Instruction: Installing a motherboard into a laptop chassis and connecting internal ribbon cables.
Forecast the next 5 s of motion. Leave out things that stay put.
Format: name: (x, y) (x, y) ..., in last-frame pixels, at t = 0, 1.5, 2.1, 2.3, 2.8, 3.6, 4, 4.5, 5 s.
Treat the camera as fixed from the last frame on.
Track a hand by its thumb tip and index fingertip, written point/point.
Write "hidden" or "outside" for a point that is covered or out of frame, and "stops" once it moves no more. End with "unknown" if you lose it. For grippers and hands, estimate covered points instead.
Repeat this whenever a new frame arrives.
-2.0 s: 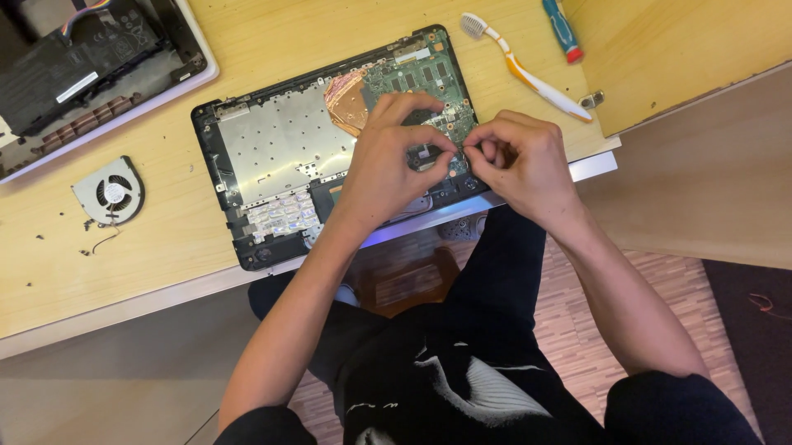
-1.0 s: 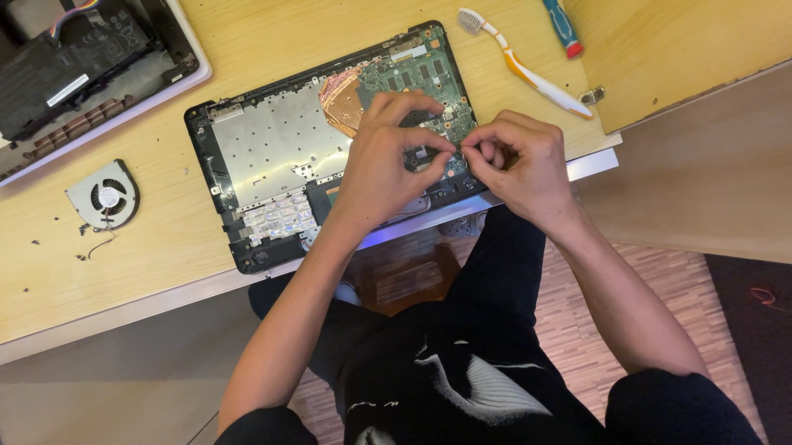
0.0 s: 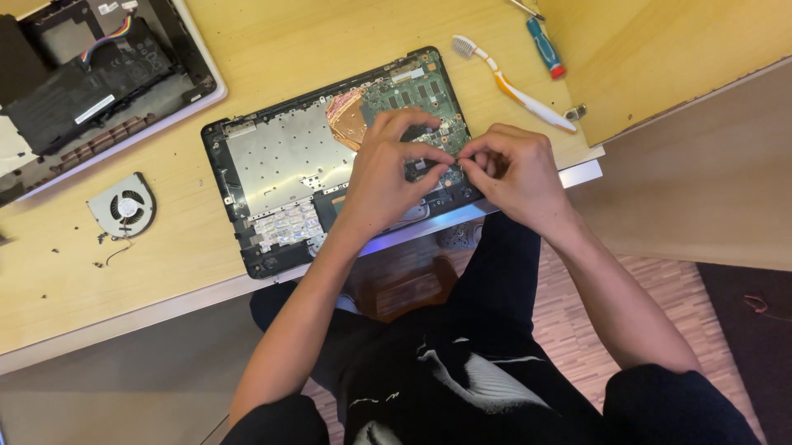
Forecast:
left hand: (445, 171)/(450, 163) (444, 174)/(449, 164) (442, 173)/(451, 161) (441, 174)/(450, 162) (447, 168)/(443, 160) (443, 167)/(439, 161) (439, 162)/(436, 159) (437, 165)/(444, 127) (439, 162)/(456, 125)
right hand: (465, 162)/(462, 158) (459, 164)/(463, 158) (460, 165)/(461, 158) (459, 165)/(462, 158) (455, 165)/(461, 159) (466, 175)/(461, 156) (457, 181)/(451, 154) (456, 158)/(456, 156) (458, 164)/(459, 158)

